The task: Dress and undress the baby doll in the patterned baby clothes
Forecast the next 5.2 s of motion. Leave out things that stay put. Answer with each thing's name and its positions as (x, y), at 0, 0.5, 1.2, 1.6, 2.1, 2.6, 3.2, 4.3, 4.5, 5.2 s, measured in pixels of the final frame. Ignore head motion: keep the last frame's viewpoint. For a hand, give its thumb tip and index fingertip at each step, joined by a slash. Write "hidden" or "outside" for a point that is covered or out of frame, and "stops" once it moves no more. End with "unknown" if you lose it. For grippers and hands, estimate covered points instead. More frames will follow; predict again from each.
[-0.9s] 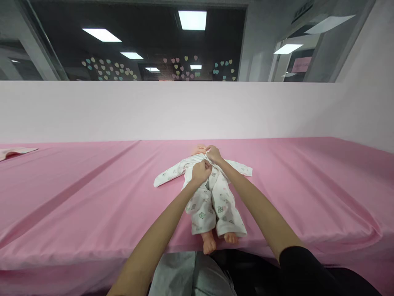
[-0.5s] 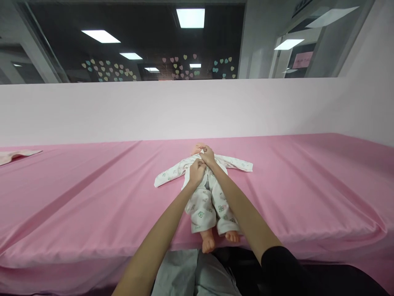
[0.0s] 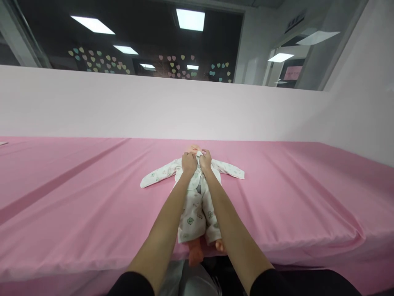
right hand: (201, 155)/(202, 149) (202, 160)/(200, 149) (199, 160)/(197, 150) (197, 157)/(195, 152) (197, 158)/(196, 150) (197, 160)/(196, 152) (196, 158)/(195, 154) (196, 158)/(194, 155) (196, 158)/(193, 154) (196, 159)/(195, 152)

